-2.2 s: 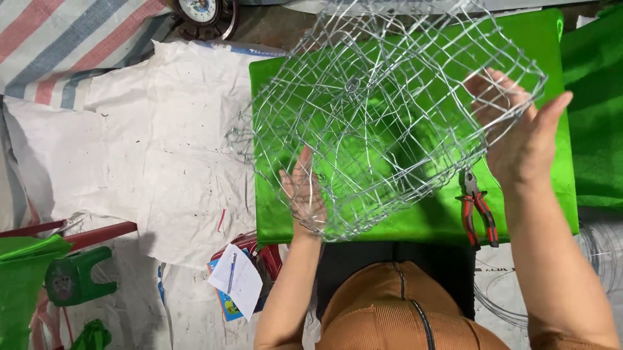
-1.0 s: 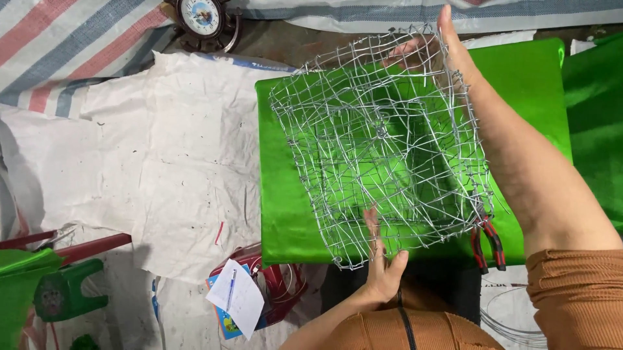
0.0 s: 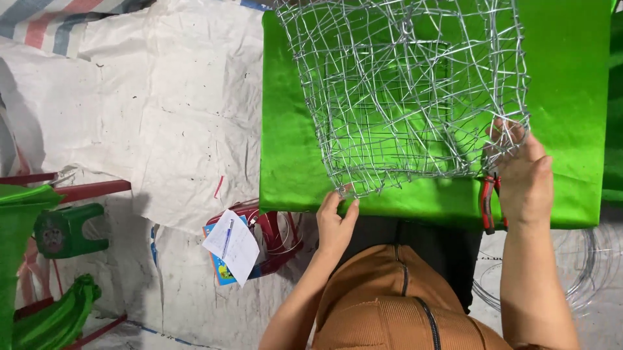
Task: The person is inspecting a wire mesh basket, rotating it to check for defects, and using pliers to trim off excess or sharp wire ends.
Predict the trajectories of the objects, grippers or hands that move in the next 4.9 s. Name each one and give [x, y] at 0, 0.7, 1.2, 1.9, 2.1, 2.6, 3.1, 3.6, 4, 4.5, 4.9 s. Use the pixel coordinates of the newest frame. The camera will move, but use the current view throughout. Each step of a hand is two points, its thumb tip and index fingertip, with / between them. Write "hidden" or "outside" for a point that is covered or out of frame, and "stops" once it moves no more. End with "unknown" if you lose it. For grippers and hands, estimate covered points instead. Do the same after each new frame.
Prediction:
silver wire mesh basket: [407, 83] [407, 78] [401, 83] [413, 89] [419, 91] [432, 85] [433, 85] [431, 85] [430, 88] [431, 92] [429, 93]
red and black pliers: [491, 192] [491, 192] [497, 179] [508, 229] [455, 247] [395, 216] [394, 209] [387, 198] [392, 202] [401, 202] [402, 208]
left hand: [355, 202]/[351, 188] [346, 187]/[340, 181] [344, 182]/[320, 162] [353, 176]/[319, 147] [355, 175]/[321, 143] [363, 176]/[327, 133] [367, 177]/[330, 133] [363, 178]/[327, 134] [365, 180]/[328, 138] [385, 189]/[344, 149] [385, 189]/[344, 149]
right hand: [547, 159]/[512, 125] [495, 185]/[515, 170] [475, 194]/[517, 179] [519, 241]/[493, 224] [453, 259]/[437, 244] [389, 226]/[393, 224] [386, 214]/[390, 209] [389, 201]/[387, 197] [387, 205]/[387, 202] [397, 206]/[393, 206] [394, 208]/[394, 210]

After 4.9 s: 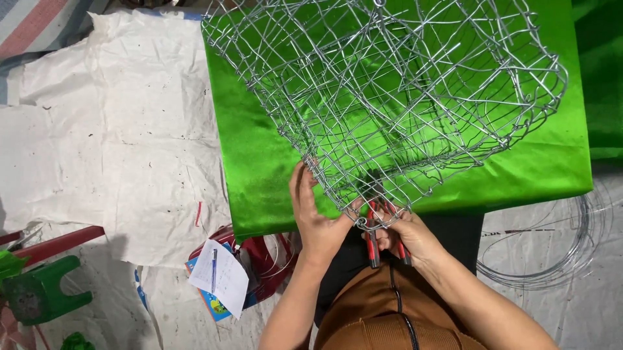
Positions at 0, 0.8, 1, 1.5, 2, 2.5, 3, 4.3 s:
silver wire mesh basket: [385, 89] [382, 95] [384, 93] [384, 70] [379, 45] [411, 49] [405, 64] [409, 66]
red and black pliers: [383, 214] [482, 216] [518, 177] [510, 133] [537, 166] stops
left hand: [359, 200]/[303, 166] [350, 202]/[301, 176] [347, 200]/[299, 172] [323, 168]/[273, 131] [309, 125]/[259, 85] [295, 118]/[252, 59] [267, 151]/[236, 105] [424, 224]/[390, 194]
right hand: [375, 214]/[375, 216] [472, 228]/[476, 215] [505, 189]/[521, 176] [511, 135]/[520, 134] [497, 118]/[475, 67] [575, 80]/[568, 9] [573, 73]/[544, 23] [575, 89]/[571, 19]

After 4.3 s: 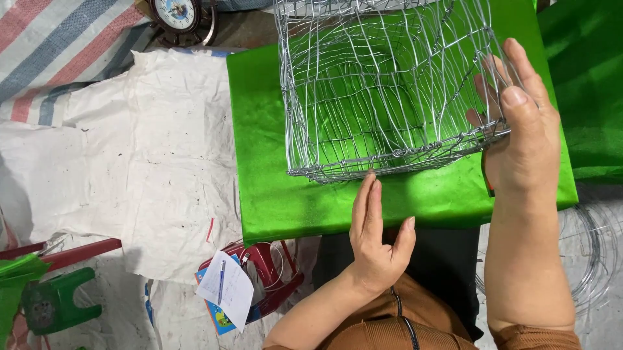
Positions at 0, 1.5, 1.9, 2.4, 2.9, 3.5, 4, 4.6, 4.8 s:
silver wire mesh basket: [389, 83] [391, 84] [393, 88] [395, 89] [395, 91] [391, 87] [390, 84] [382, 69] [387, 67]
left hand: [408, 216]/[376, 186] [401, 223]/[376, 192] [372, 219]/[355, 191] [390, 213]/[365, 182] [381, 209]/[367, 182] [372, 218]/[360, 190] [314, 219]/[288, 195] [270, 81]/[247, 57] [308, 63]/[274, 51]
right hand: [508, 94]/[513, 47] [515, 103]/[508, 51] [516, 123]/[514, 61] [494, 133]/[513, 79] [505, 133]/[512, 81] [503, 134]/[510, 84] [523, 138]/[511, 88] [561, 20]/[486, 31] [510, 27]/[458, 41]

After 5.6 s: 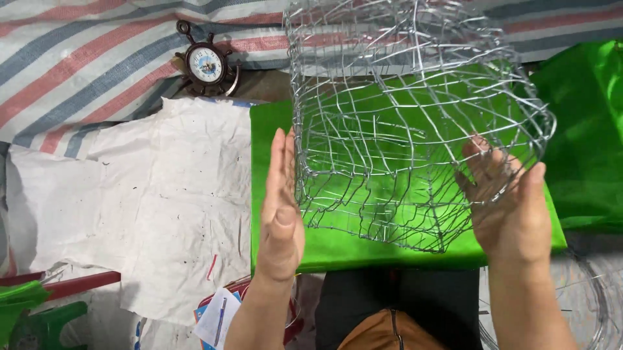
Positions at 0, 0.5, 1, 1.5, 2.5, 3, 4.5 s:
silver wire mesh basket: [414, 117] [376, 136] [364, 143] [351, 144] [351, 136] stops
left hand: [287, 214]/[276, 137] [275, 228]/[282, 193] [289, 237]/[291, 198] [298, 225]/[279, 204] [377, 212]/[374, 181] [383, 217]/[372, 186] [372, 200]/[375, 184]
right hand: [542, 168]/[487, 155] [501, 180]/[451, 173] [472, 180]/[438, 181] [452, 179]/[424, 177] [394, 120]/[392, 117] [393, 99]/[361, 109] [408, 120]/[408, 96]

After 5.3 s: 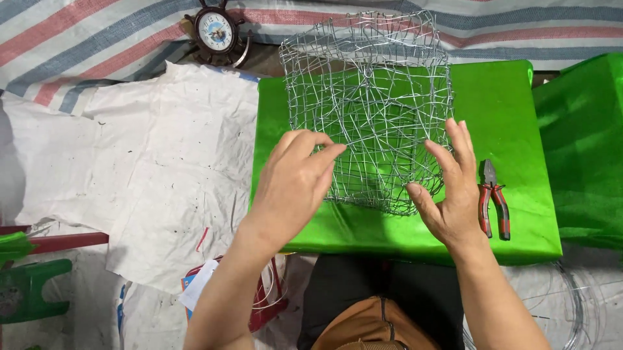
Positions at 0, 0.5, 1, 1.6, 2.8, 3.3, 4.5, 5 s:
left hand: [330, 162]/[341, 149] [332, 147]/[350, 153] [322, 165]/[336, 168] [358, 221]/[343, 194] [360, 195]/[359, 191] [349, 208]/[353, 192] [367, 197]/[365, 196] [360, 198]/[360, 201]
right hand: [408, 180]/[426, 140] [408, 187]/[427, 147] [409, 188]/[428, 146] [413, 190]/[429, 150] [367, 183]/[362, 179] [349, 175]/[359, 170] [352, 167]/[359, 173] [347, 159]/[362, 171]

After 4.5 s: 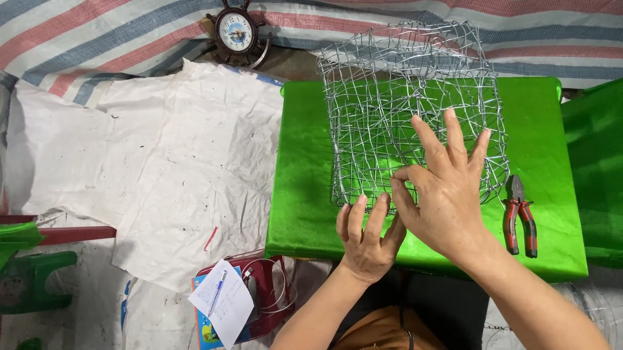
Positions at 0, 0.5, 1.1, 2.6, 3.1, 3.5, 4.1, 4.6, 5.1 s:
left hand: [405, 208]/[403, 206] [399, 209]/[401, 212] [400, 209]/[400, 212] [397, 209]/[398, 201] [391, 212]/[396, 202] [392, 215]/[392, 205] [431, 222]/[425, 204] [446, 207]/[446, 193] [438, 209]/[449, 196]
right hand: [393, 177]/[400, 184] [389, 169]/[404, 182] [392, 167]/[407, 184] [394, 197]/[397, 187] [387, 206]/[387, 186] [388, 222]/[387, 184] [513, 188]/[506, 163] [483, 200]/[488, 175] [498, 186]/[499, 160]

